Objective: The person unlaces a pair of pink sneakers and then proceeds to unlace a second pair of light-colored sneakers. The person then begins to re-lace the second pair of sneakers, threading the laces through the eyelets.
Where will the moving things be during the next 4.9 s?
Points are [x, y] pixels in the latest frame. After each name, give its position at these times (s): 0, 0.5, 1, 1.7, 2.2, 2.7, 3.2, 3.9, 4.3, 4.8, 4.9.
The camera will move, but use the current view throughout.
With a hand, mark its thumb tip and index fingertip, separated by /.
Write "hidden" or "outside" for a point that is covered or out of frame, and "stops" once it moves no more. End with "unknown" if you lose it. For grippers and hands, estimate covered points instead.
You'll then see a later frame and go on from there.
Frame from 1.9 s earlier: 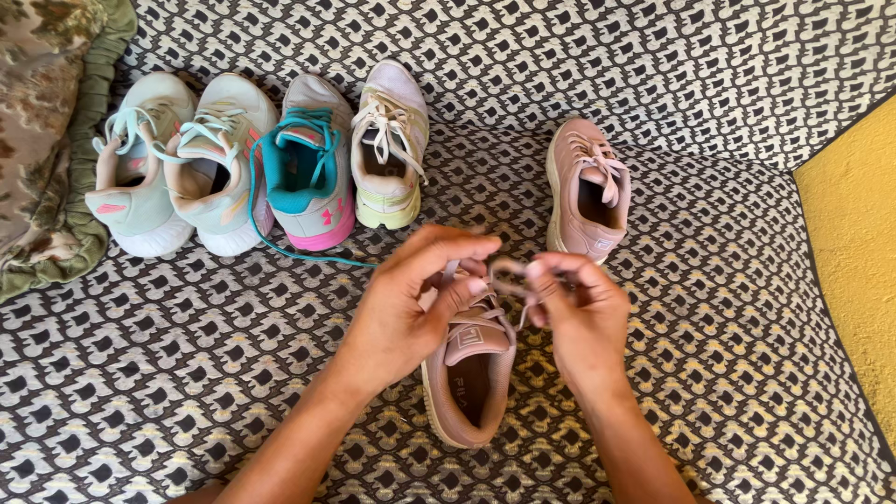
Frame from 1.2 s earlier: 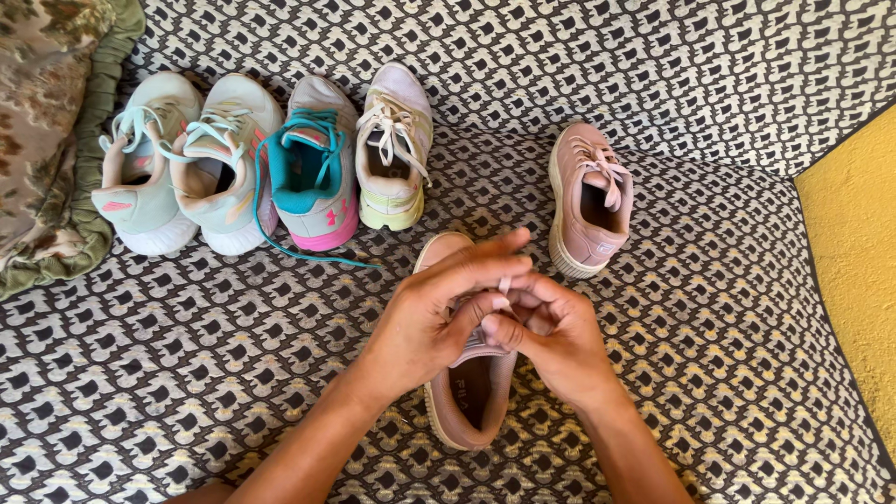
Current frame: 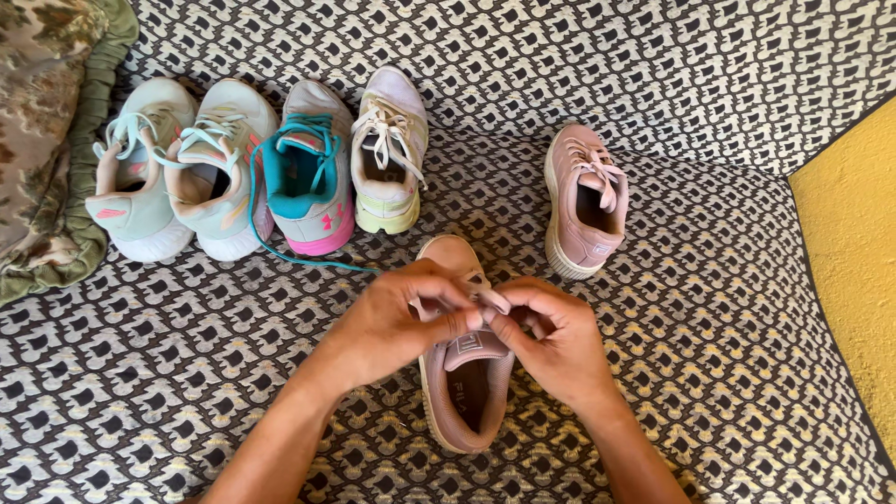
left hand: [472, 326]/[472, 321] [476, 321]/[479, 301] [409, 285]/[406, 282] [442, 332]/[438, 322] [434, 315]/[427, 320] [466, 309]/[463, 324] [460, 307]/[462, 321] [462, 325]/[473, 305] [466, 321]/[489, 278] [470, 329]/[455, 301] [470, 330]/[454, 299]
right hand: [490, 320]/[484, 300] [496, 324]/[488, 311] [525, 310]/[515, 294] [497, 335]/[500, 325] [507, 334]/[505, 316] [510, 334]/[505, 324] [505, 313]/[486, 330] [491, 315]/[480, 305] [484, 321]/[476, 305] stops

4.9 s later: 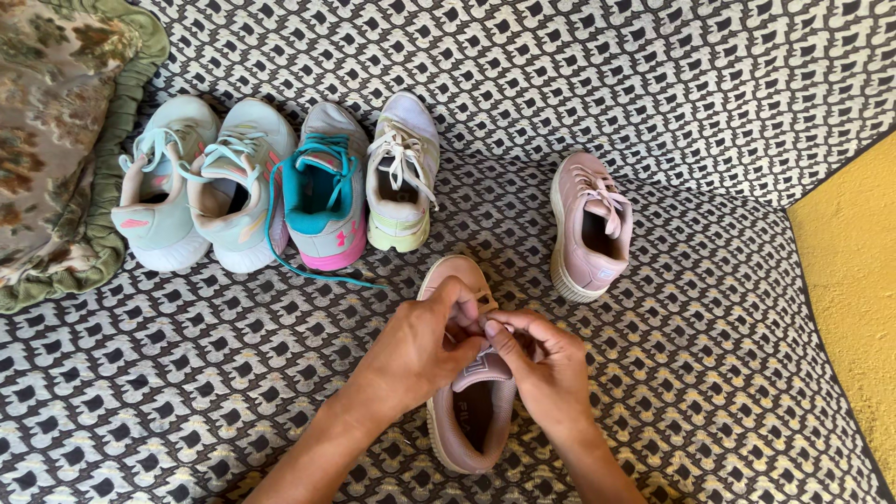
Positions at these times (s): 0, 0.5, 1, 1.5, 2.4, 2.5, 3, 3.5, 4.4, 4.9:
pink sneaker: [473, 370] [467, 367] [465, 368] [464, 363] [464, 362] [463, 363] [462, 363] [461, 361] [464, 360] [480, 340]
left hand: [480, 346]/[466, 315] [476, 336]/[467, 314] [473, 324]/[481, 317] [466, 317]/[459, 319] [464, 324]/[463, 338] [464, 323]/[466, 337] [465, 322]/[466, 332] [467, 326]/[469, 340] [454, 392]/[427, 385] [473, 361]/[442, 346]
right hand: [491, 333]/[487, 318] [492, 351]/[489, 340] [487, 341]/[496, 334] [499, 345]/[513, 321] [497, 339]/[497, 323] [499, 337]/[494, 326] [477, 357]/[493, 340] [486, 354]/[499, 343] [504, 412]/[517, 405] [526, 338]/[529, 341]

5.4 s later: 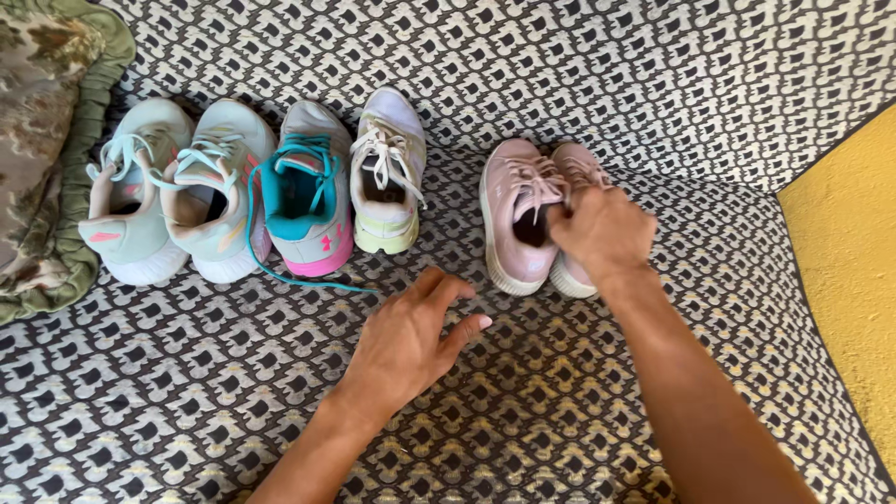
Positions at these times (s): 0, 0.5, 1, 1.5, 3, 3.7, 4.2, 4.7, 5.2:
mint sneaker with pink stripes: [136, 190] [136, 190] [136, 190] [146, 179] [458, 324] [463, 347] [466, 345] [458, 333] [465, 334]
left hand: [485, 322]/[463, 298] [474, 336]/[453, 316] [387, 263]/[372, 250] [164, 276]/[150, 211] [519, 417]/[511, 386] [438, 342]/[430, 317] [473, 350]/[455, 332] [514, 379]/[483, 356] [495, 355]/[491, 324]
right hand: [559, 212]/[584, 230] [549, 220]/[592, 243] [562, 204]/[593, 234] [517, 303]/[521, 273] [498, 348]/[497, 318] [508, 355]/[513, 347] [507, 344]/[503, 339] [513, 324]/[513, 324] [506, 346]/[516, 326]

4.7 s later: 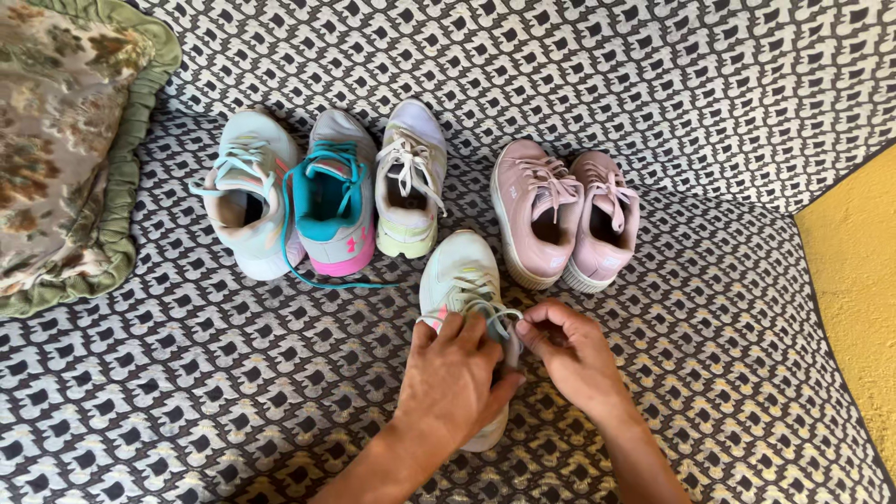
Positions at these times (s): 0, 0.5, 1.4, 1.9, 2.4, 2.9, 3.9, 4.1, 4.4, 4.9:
left hand: [517, 381]/[487, 357] [499, 356]/[496, 326] [469, 331]/[460, 324] [486, 333]/[479, 325] [461, 336]/[469, 326] [495, 341]/[475, 341] [484, 326]/[476, 311] [489, 352]/[482, 343] [480, 356]/[472, 346] [474, 337]/[480, 316]
right hand: [518, 327]/[518, 327] [510, 349]/[521, 329] [512, 353]/[518, 350] [504, 348]/[512, 340] [515, 336]/[518, 337] [502, 349]/[523, 342] [516, 333]/[515, 328] [520, 327]/[518, 321] [509, 335]/[509, 329] [504, 338]/[503, 335]

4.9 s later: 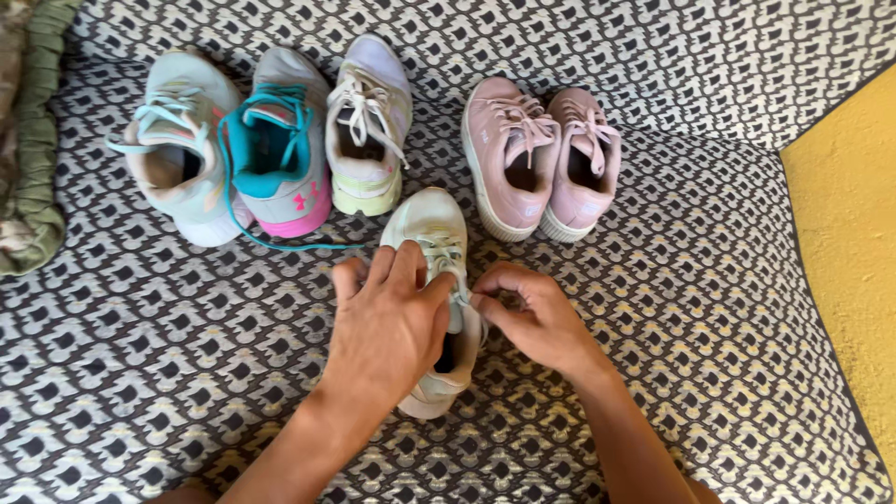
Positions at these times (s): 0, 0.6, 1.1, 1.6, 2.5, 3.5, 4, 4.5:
mint sneaker with pink stripes: [434, 300] [447, 315] [441, 304] [443, 305] [442, 305] [455, 285] [440, 293] [438, 287]
left hand: [440, 305]/[447, 282] [474, 332]/[471, 309] [464, 315]/[460, 307] [463, 319]/[446, 293] [454, 327]/[443, 306] [420, 237]/[431, 249] [455, 320]/[428, 282] [416, 297]/[404, 283]
right hand: [476, 303]/[474, 301] [498, 311]/[495, 307] [485, 302]/[484, 300] [485, 304]/[489, 288] [472, 326]/[488, 301] [492, 286]/[496, 261] [478, 295]/[482, 275] [482, 287]/[490, 275]

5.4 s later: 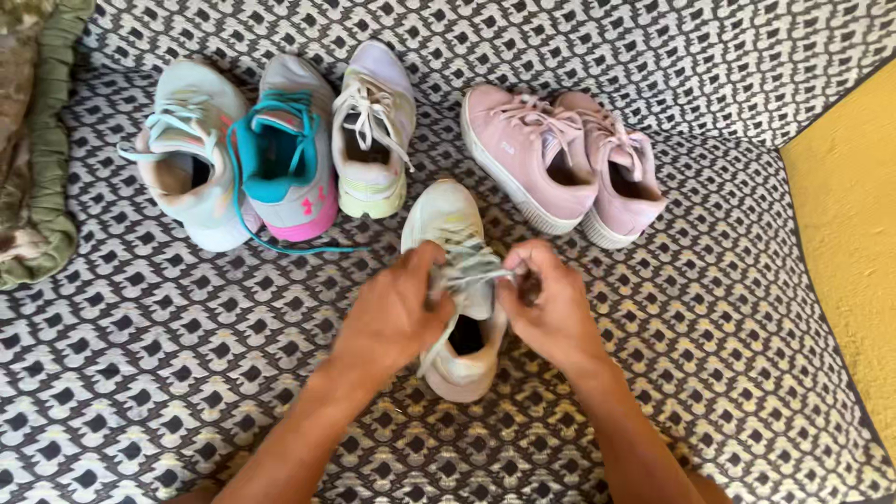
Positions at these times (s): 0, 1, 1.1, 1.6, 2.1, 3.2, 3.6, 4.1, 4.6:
left hand: [445, 291]/[432, 260] [453, 305]/[425, 298] [449, 304]/[429, 294] [433, 281]/[430, 270] [442, 303]/[426, 278] [443, 299]/[424, 296] [427, 287]/[417, 294] [442, 283]/[434, 272] [454, 307]/[478, 277]
right hand: [499, 280]/[511, 263] [494, 283]/[500, 251] [493, 279]/[493, 248] [465, 306]/[464, 285] [462, 313]/[475, 306] [457, 312]/[459, 295] [489, 275]/[478, 270] [572, 263]/[495, 276] [494, 311]/[488, 272]

